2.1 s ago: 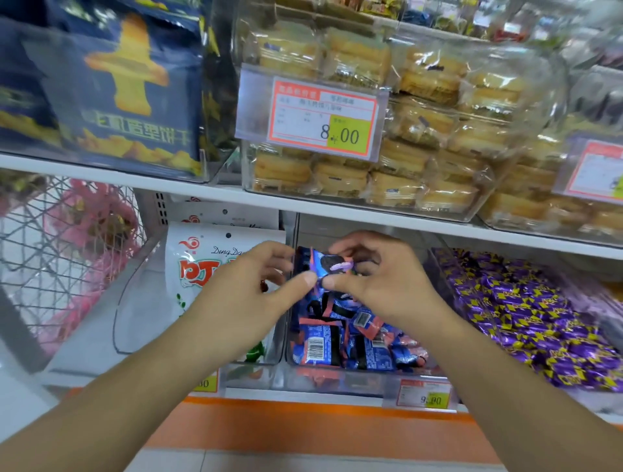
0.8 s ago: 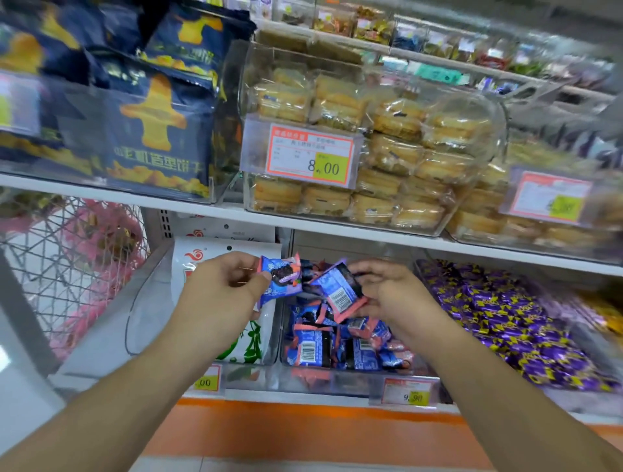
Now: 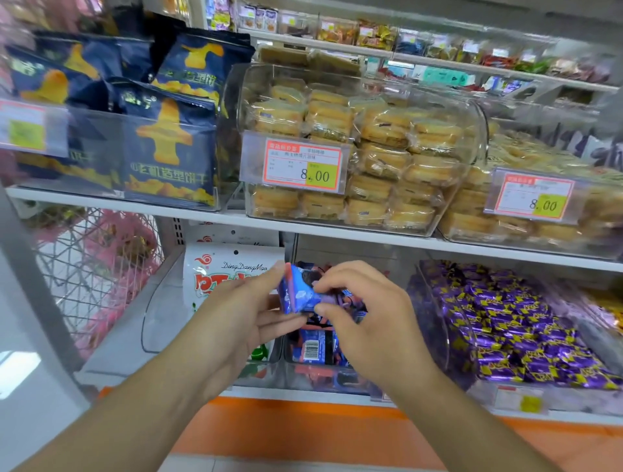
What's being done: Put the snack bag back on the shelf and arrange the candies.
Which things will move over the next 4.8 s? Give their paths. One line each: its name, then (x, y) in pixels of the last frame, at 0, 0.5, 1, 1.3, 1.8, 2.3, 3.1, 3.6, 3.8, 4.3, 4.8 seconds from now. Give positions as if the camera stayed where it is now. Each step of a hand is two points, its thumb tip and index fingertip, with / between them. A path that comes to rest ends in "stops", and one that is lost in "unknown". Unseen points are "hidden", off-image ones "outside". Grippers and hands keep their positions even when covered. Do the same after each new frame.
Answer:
blue and pink cookie packet: (290, 290) (312, 278) (328, 294) (350, 265) (313, 279) (311, 278) hidden hidden hidden hidden hidden
blue and pink cookie packet: (311, 290) (320, 297) (329, 316) (350, 281) (315, 289) (313, 289) hidden hidden hidden hidden hidden
blue and pink cookie packet: hidden hidden hidden hidden hidden hidden (315, 287) (307, 293) (294, 296) (310, 303) (294, 315)
blue and pink cookie packet: hidden hidden hidden hidden hidden hidden (324, 298) (329, 314) (347, 316) (342, 311) (337, 292)
left hand: (291, 270)/(297, 285) (315, 309)/(305, 278) (323, 324)/(321, 289) (293, 315)/(292, 266) (295, 310)/(302, 266) (296, 312)/(301, 268) (292, 316)/(296, 273) (302, 279)/(304, 285) (291, 291)/(292, 283) (307, 318)/(299, 306) (296, 305)/(287, 323)
right hand: (324, 304)/(321, 289) (333, 306)/(331, 259) (330, 337)/(328, 293) (347, 292)/(353, 264) (311, 302)/(313, 273) (315, 293)/(320, 274) (337, 292)/(338, 294) (326, 310)/(323, 301) (349, 296)/(347, 293) (352, 282)/(350, 285) (358, 287)/(362, 289)

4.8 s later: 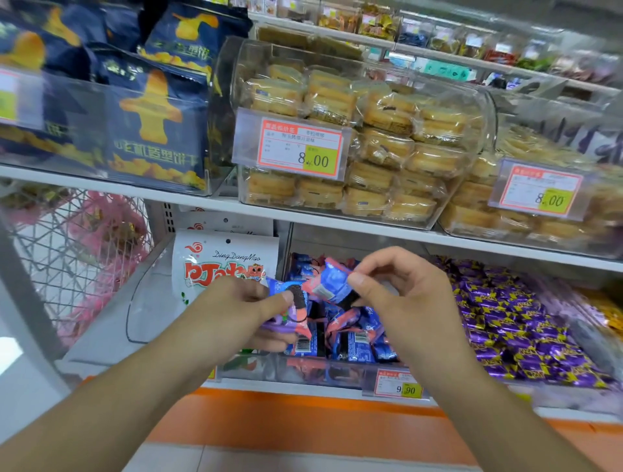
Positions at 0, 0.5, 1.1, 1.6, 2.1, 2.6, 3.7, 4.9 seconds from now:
blue and pink cookie packet: (287, 307) (298, 296) (293, 285) (288, 278) (223, 261) (228, 266) (237, 269) (237, 273)
blue and pink cookie packet: (333, 284) (352, 300) (339, 294) (314, 292) (250, 276) (254, 282) (264, 288) (266, 290)
blue and pink cookie packet: (306, 343) (306, 343) (306, 343) (306, 343) (306, 343) (306, 343) (308, 338) (311, 317)
left hand: (289, 297)/(280, 314) (297, 291)/(279, 287) (287, 288)/(287, 291) (317, 303)/(308, 291) (249, 277)/(239, 269) (262, 284)/(244, 276) (266, 291)/(253, 280) (274, 290)/(263, 276)
right hand: (354, 279)/(358, 281) (331, 306)/(332, 292) (338, 311)/(345, 278) (315, 302)/(317, 283) (322, 289)/(314, 282) (306, 315)/(302, 294) (308, 347)/(307, 318) (303, 333)/(293, 314)

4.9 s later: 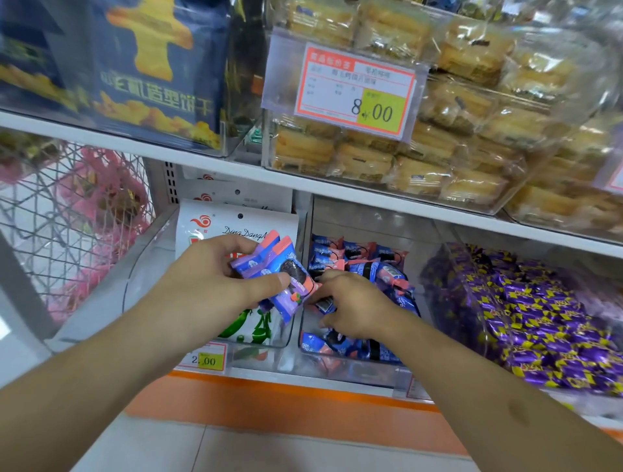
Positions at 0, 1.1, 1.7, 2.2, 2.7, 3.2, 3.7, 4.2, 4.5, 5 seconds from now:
blue and pink cookie packet: (255, 255) (263, 256) (260, 254) (263, 254) (265, 255) (269, 252) (317, 257) (339, 269) (332, 291) (328, 290)
blue and pink cookie packet: (288, 277) (297, 278) (292, 276) (297, 278) (299, 278) (306, 277) (346, 284) (347, 287) (331, 306) (326, 302)
blue and pink cookie packet: (328, 305) (334, 320) (330, 284) (331, 293) (327, 292) (337, 276) hidden hidden hidden hidden
left hand: (300, 279)/(284, 260) (299, 277)/(284, 263) (291, 279)/(278, 266) (291, 281)/(276, 265) (292, 282)/(277, 266) (296, 278)/(280, 259) (333, 297)/(334, 258) (318, 311)/(319, 249) stops
right hand: (318, 321)/(307, 300) (337, 323)/(348, 310) (333, 294)/(329, 281) (326, 296)/(331, 270) (324, 302)/(329, 270) (333, 284)/(333, 259) (338, 304)/(333, 258) (344, 301)/(351, 275) (330, 316)/(330, 291) (320, 314)/(321, 275)

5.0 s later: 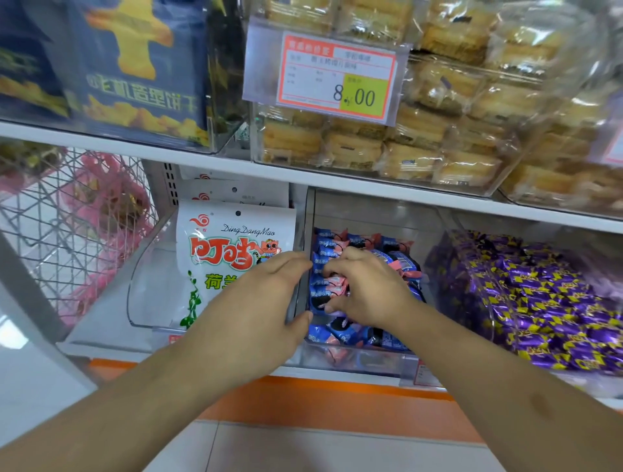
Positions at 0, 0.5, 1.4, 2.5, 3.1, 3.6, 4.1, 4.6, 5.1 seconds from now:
blue and pink cookie packet: hidden (345, 328) (350, 325) (331, 314) (329, 308) (325, 304) (321, 299) (330, 299) (331, 302)
blue and pink cookie packet: hidden (322, 336) (322, 336) (322, 336) (322, 336) (321, 325) (332, 331) (331, 325) (331, 325)
right hand: (323, 307)/(322, 269) (342, 330)/(321, 314) (359, 315)/(356, 312) (333, 325)/(332, 282) (330, 322)/(327, 291) (319, 337)/(314, 329) (331, 323)/(328, 323) (345, 309)/(335, 290) (356, 293)/(339, 281)

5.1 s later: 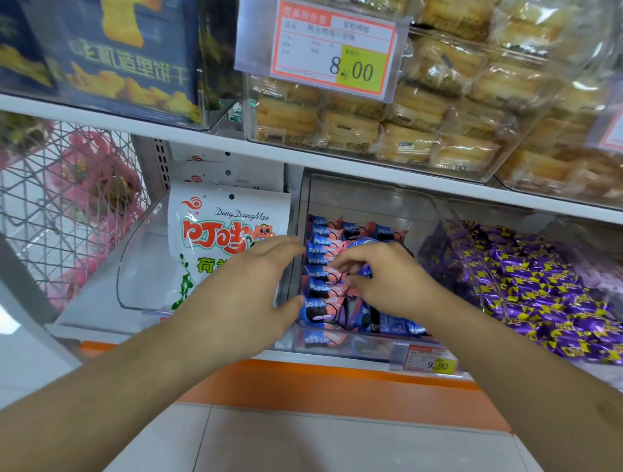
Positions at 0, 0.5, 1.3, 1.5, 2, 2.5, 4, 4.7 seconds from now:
blue and pink cookie packet: hidden (368, 279) (329, 267) (323, 272) (323, 275) (326, 308) stops
blue and pink cookie packet: hidden hidden hidden hidden hidden (372, 239) (329, 271) (329, 271)
right hand: (349, 279)/(333, 267) (357, 294)/(356, 271) (348, 258)/(336, 245) (325, 276)/(324, 250) (336, 278)/(338, 259) (375, 242)/(374, 237) (383, 259)/(386, 234) (379, 267)/(378, 242)

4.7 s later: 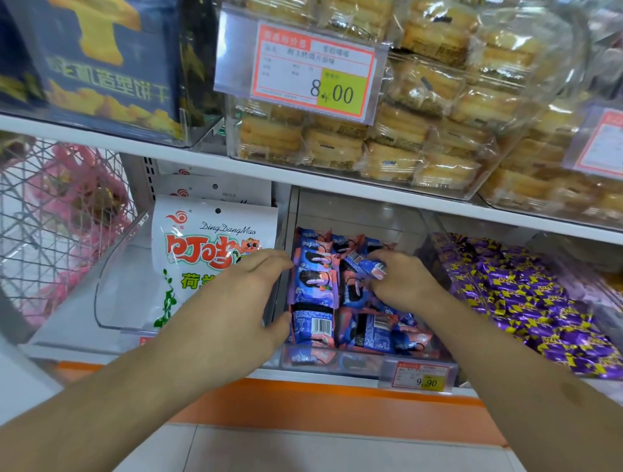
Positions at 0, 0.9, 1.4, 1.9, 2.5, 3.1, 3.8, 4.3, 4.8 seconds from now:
blue and pink cookie packet: (364, 266) (321, 254) (321, 254) (321, 254) (321, 254) hidden hidden hidden hidden
blue and pink cookie packet: hidden (356, 262) (358, 267) (359, 260) (368, 260) (368, 260) (350, 282) (337, 270) (323, 286)
blue and pink cookie packet: (354, 291) (354, 291) (354, 291) (355, 289) (375, 329) (380, 339) (407, 289) (371, 305) (411, 295)
left hand: (294, 305)/(297, 246) (294, 302)/(302, 244) (294, 304)/(302, 246) (295, 303)/(301, 244) (374, 282)/(350, 251) (357, 282)/(356, 261) (345, 308)/(355, 271) (331, 302)/(328, 254) (321, 289)/(327, 258)
right hand: (368, 281)/(367, 255) (370, 257)/(361, 244) (350, 287)/(361, 259) (379, 274)/(368, 256) (382, 291)/(392, 256) (365, 322)/(372, 268) (397, 288)/(387, 277) (381, 298)/(370, 284) (402, 291)/(395, 278)

